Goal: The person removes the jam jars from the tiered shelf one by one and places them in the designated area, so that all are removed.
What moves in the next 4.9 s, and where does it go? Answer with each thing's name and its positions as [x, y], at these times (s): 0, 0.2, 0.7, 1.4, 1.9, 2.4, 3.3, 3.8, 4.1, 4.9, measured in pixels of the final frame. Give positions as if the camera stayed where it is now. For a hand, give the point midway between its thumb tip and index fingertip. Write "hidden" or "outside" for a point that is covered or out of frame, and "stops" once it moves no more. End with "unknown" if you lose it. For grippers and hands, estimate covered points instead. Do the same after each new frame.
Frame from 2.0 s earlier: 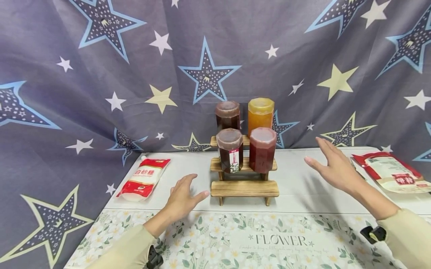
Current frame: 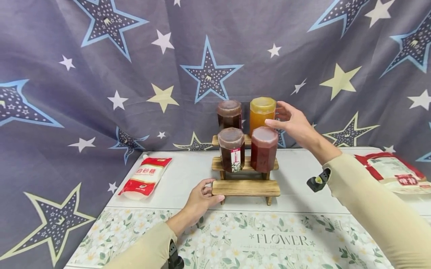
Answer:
yellow jam jar: [262, 116] [263, 116] [262, 115] [262, 116] [273, 116] [293, 116] [310, 143] [309, 158] stops
right hand: [265, 112] [260, 112] [255, 116] [256, 116] [268, 115] [287, 112] [305, 140] [304, 154] [304, 156] [305, 158]

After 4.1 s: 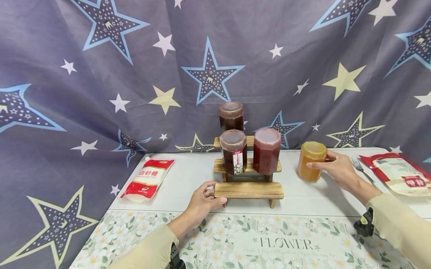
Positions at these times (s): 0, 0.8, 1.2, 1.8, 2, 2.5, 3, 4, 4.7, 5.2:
right hand: [307, 157] [308, 160] [307, 158] [318, 146] [320, 139] [316, 117] [290, 109] [254, 104] [232, 107] [226, 113]

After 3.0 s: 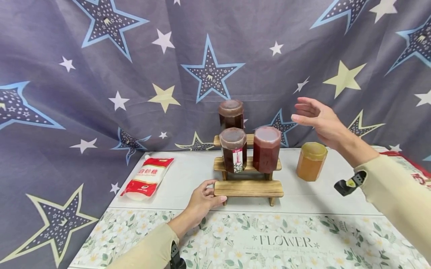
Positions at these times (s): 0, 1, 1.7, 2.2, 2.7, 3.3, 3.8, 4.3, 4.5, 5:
dark brown jam jar: [232, 117] [232, 117] [231, 117] [231, 117] [231, 117] [233, 115] [243, 108] [263, 103] [272, 102] [302, 104]
right hand: [290, 108] [254, 102] [232, 105] [225, 111] [225, 111] [226, 110] [235, 101] [257, 95] [266, 94] [297, 96]

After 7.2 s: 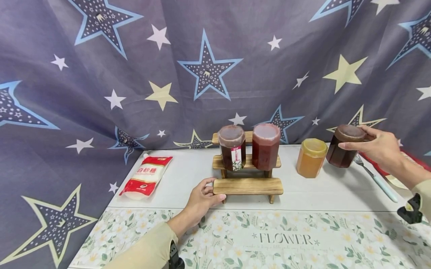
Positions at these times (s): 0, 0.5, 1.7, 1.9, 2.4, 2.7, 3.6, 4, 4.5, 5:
dark brown jam jar: [345, 146] [342, 154] [339, 159] [338, 159] [341, 155] stops
red jam jar: [266, 147] [266, 147] [266, 147] [266, 147] [266, 147] [266, 147] [266, 147] [265, 147] [265, 147] [277, 148]
right hand: [342, 135] [339, 143] [336, 149] [336, 146] [332, 121] [323, 116] [266, 130] [258, 134] [258, 135] [270, 135]

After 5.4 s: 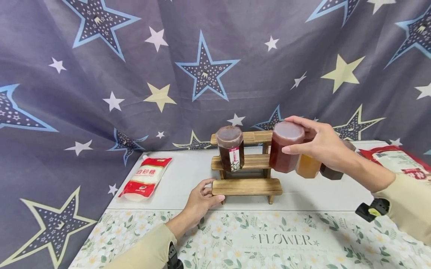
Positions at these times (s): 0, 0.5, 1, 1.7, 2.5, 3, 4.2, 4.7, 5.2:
red jam jar: [286, 147] [308, 155] [320, 171] [323, 178] [322, 181] [322, 180] [318, 180] stops
right hand: [278, 134] [302, 142] [317, 157] [319, 165] [317, 169] [317, 169] [304, 149] [279, 145] [252, 143]

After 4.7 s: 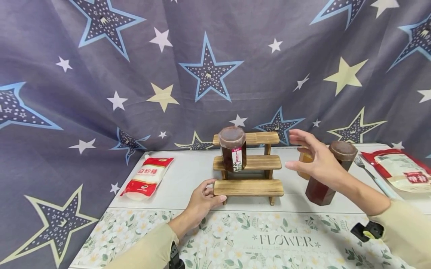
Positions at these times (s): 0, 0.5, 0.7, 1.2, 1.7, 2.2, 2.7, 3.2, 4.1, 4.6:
dark jam jar with label: [233, 149] [233, 149] [233, 149] [233, 149] [233, 149] [233, 149] [236, 148] [255, 142] [342, 131] [366, 143]
right hand: [282, 146] [255, 144] [245, 143] [230, 140] [224, 139] [225, 139] [228, 139] [250, 131] [338, 118] [362, 128]

